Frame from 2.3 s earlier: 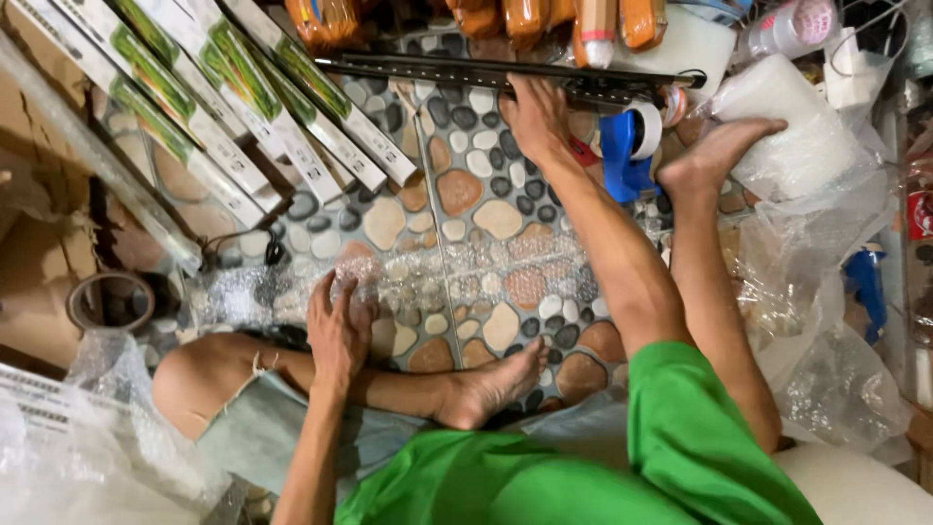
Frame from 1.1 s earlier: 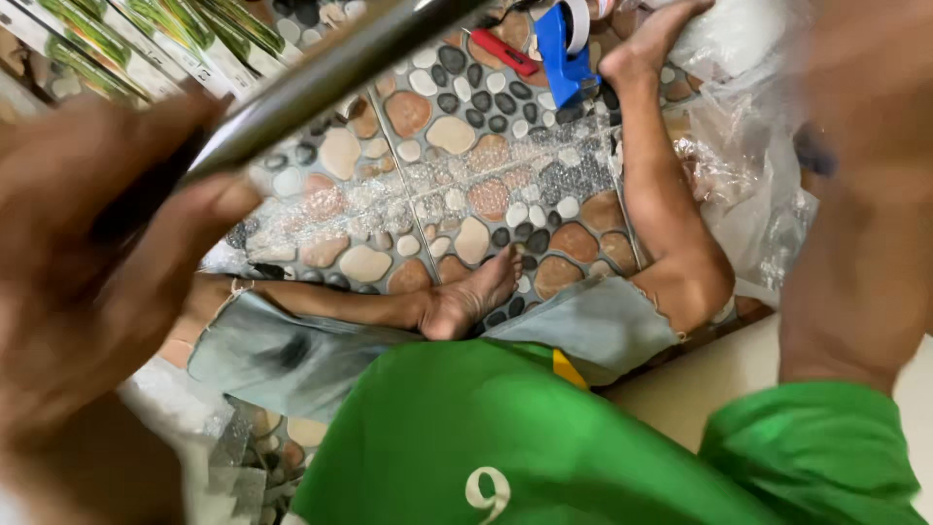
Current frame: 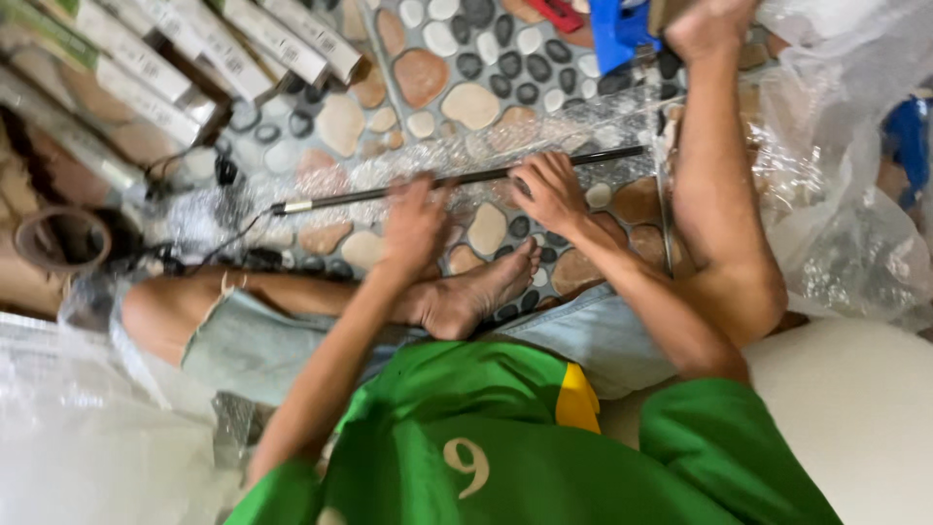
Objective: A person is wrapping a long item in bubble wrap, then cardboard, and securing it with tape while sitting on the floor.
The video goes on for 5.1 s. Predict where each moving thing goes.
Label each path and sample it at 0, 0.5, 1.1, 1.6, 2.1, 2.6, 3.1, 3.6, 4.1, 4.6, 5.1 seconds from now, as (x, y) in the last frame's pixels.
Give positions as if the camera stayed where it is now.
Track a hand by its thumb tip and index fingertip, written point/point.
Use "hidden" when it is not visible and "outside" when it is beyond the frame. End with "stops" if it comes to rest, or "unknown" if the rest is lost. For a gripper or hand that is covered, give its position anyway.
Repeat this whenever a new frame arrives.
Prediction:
black LED light tube with cord: (459, 179) (462, 175) (465, 171) (465, 167) (441, 183) (444, 186) (455, 194) (463, 233) (432, 160) (433, 150) (459, 158)
narrow bubble wrap strip: (423, 172) (423, 167) (447, 164) (460, 164) (434, 181) (456, 175) (469, 180) (481, 221) (435, 158) (436, 148) (461, 157)
left hand: (443, 220)/(439, 182) (477, 196)/(468, 171) (477, 180)/(456, 174) (463, 175)/(442, 160) (497, 188)/(496, 162) (462, 216)/(439, 190) (477, 210)/(468, 207) (484, 261)/(472, 261) (414, 226)/(395, 195) (421, 208)/(407, 199) (438, 223)/(423, 221)
right hand: (505, 191)/(506, 179) (528, 173)/(532, 172) (593, 160)/(604, 139) (594, 146)/(612, 134) (561, 173)/(570, 140) (644, 27)/(651, 15) (636, 76)/(646, 80) (553, 65)/(532, 96) (648, 25)/(660, 10) (645, 82)/(641, 87) (445, 191)/(473, 160)

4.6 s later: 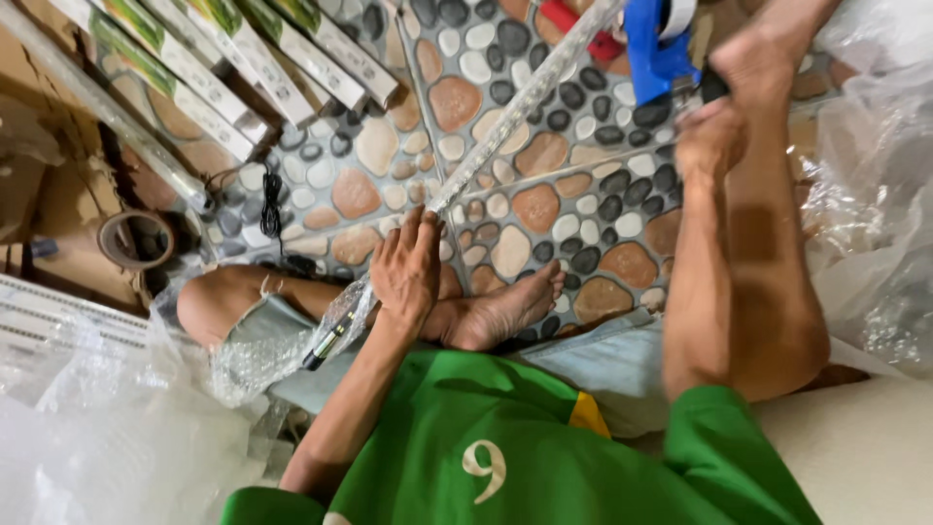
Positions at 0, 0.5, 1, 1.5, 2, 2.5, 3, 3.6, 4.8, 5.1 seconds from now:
black LED light tube with cord: (459, 178) (485, 185) (464, 167) (448, 192) (461, 183) (456, 190) (425, 258) (423, 329) (447, 291) (420, 299)
narrow bubble wrap strip: (459, 178) (485, 185) (464, 167) (448, 192) (456, 191) (452, 198) (420, 264) (418, 332) (447, 291) (420, 299)
left hand: (443, 232)/(430, 223) (460, 246)/(447, 243) (449, 229)/(438, 213) (400, 305)/(394, 301) (399, 304)/(398, 301) (420, 333)/(387, 287) (291, 428)/(300, 415) (286, 428)/(293, 405) (306, 302)/(288, 300) (247, 293)/(234, 294)
right hand: (679, 116)/(674, 121) (468, 216)/(498, 188) (664, 66)/(673, 58) (673, 118)/(688, 124) (393, 283)/(431, 284) (410, 287)/(394, 285) (376, 359)/(361, 334) (330, 427)/(303, 397) (341, 275)/(348, 246) (325, 286)/(321, 242)

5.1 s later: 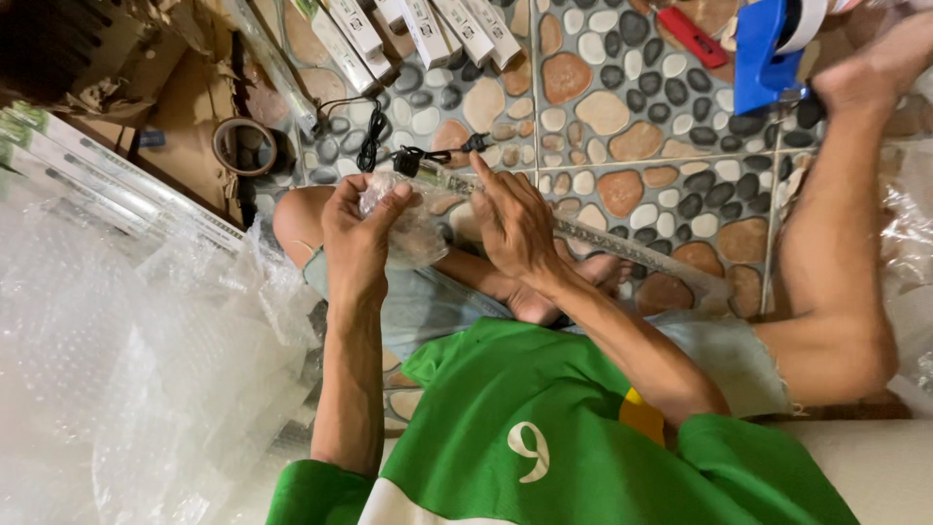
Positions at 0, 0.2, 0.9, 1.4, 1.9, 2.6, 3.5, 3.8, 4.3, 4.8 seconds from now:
black LED light tube with cord: (561, 229) (561, 237) (555, 249) (556, 260) (549, 268) (549, 266) (584, 267) (599, 255) (617, 231) (619, 235)
narrow bubble wrap strip: (561, 229) (561, 237) (555, 249) (556, 260) (549, 268) (549, 266) (584, 267) (599, 255) (617, 231) (619, 235)
left hand: (408, 190)/(390, 191) (396, 193)/(379, 194) (378, 184)/(383, 173) (415, 233)/(437, 201) (426, 252)/(442, 234) (442, 253)/(465, 260) (468, 275)/(489, 259) (486, 252)/(512, 245) (515, 234)/(536, 229) (531, 247)/(536, 249)
right hand: (472, 202)/(473, 162) (464, 222)/(470, 197) (445, 233)/(448, 213) (434, 248)/(434, 217) (449, 221)/(452, 246) (481, 284)/(467, 231) (492, 254)/(496, 236) (739, 105)/(759, 85) (817, 102)/(807, 100) (562, 211)/(565, 197)

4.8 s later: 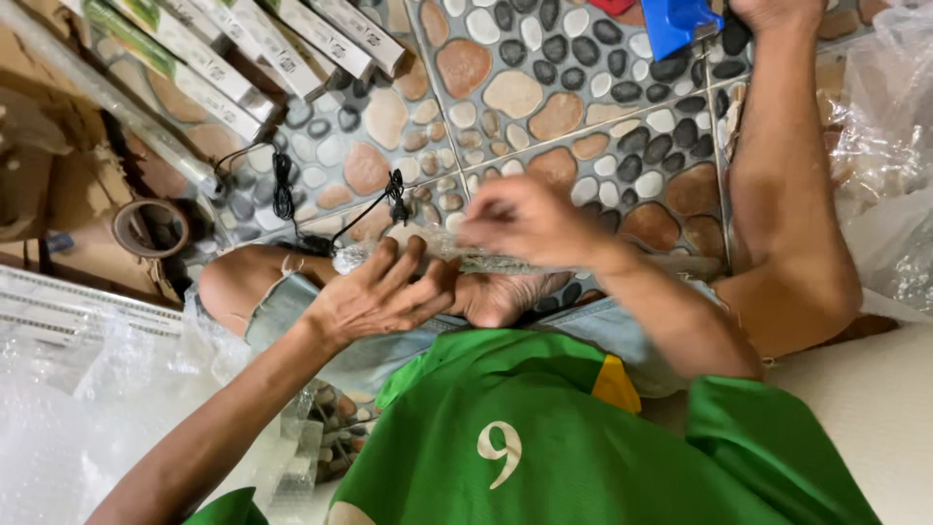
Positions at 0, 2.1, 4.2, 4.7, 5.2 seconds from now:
black LED light tube with cord: (518, 262) (502, 323) stops
narrow bubble wrap strip: (518, 262) (502, 323) stops
wide bubble wrap sheet: hidden (313, 208) (473, 187) (488, 184) (463, 183)
red utility knife: (612, 6) (612, 6) (492, 60) (358, 210) (493, 155)
right hand: (470, 233)/(469, 218) (428, 45)/outside (494, 116)/(481, 123) (392, 220)/(370, 205) (497, 156)/(510, 183)

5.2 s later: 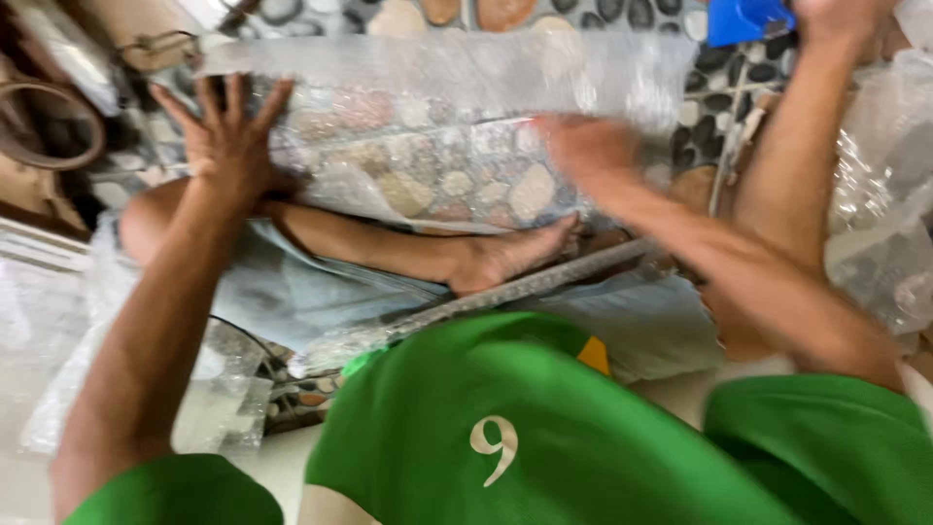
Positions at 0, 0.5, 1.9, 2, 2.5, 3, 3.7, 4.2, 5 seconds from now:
black LED light tube with cord: (481, 299) (481, 299) (481, 299) (481, 297) (494, 157) (475, 147) (488, 137) (479, 145) (480, 147)
narrow bubble wrap strip: (481, 299) (481, 299) (481, 299) (481, 297) (494, 157) (475, 147) (488, 137) (479, 145) (480, 147)
wide bubble wrap sheet: (459, 131) (467, 122) (478, 93) (478, 93) (478, 93) (478, 93) (486, 86) (494, 91) (478, 98)
red utility knife: (536, 124) (736, 158) (640, 124) (691, 140) (715, 183) stops
left hand: (315, 190)/(290, 88) (357, 177)/(336, 107) (426, 326)/(424, 288) (472, 328)/(469, 287) (436, 174)/(428, 149) (424, 164)/(410, 139) (486, 135)/(471, 138) (306, 178)/(281, 147) (275, 147)/(262, 135)
right hand: (535, 123)/(540, 156) (720, 163)/(718, 170) (623, 120)/(639, 130) (673, 133)/(701, 135) (576, 182)/(585, 154) (552, 183)/(561, 167) (576, 146)/(582, 138) (622, 173)/(644, 160) (634, 168)/(652, 166)

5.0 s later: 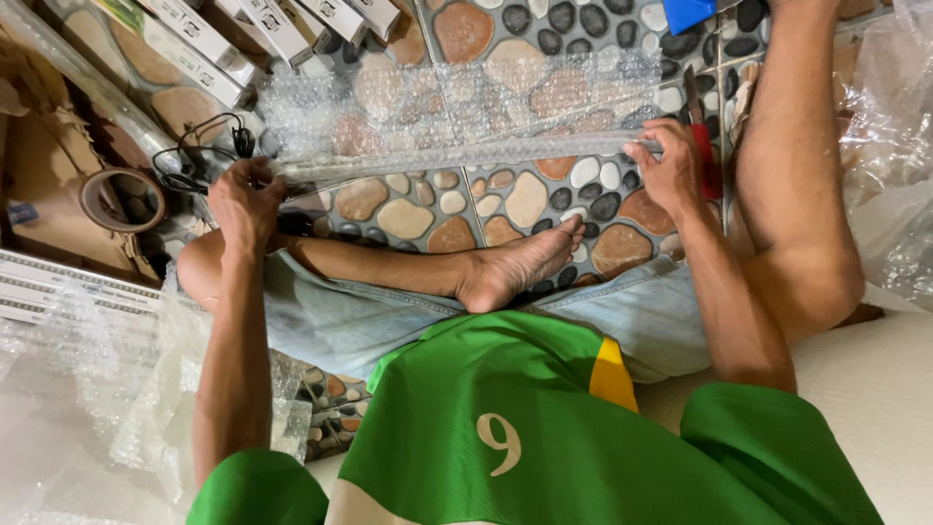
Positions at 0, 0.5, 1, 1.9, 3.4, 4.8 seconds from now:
black LED light tube with cord: (459, 155) (459, 153) (463, 167) (460, 164) (399, 170) (445, 141)
wide bubble wrap sheet: (459, 114) (455, 118) (463, 141) (459, 166) (402, 167) (447, 139)
left hand: (282, 183)/(271, 174) (466, 171)/(450, 144) (476, 179)/(449, 164) (453, 171)/(448, 160) (428, 248)/(420, 268) (471, 213)/(463, 227)
right hand: (620, 151)/(638, 145) (622, 145)/(636, 130) (612, 166)/(641, 150) (563, 163)/(571, 122) (629, 125)/(637, 115) (613, 131)/(624, 136)

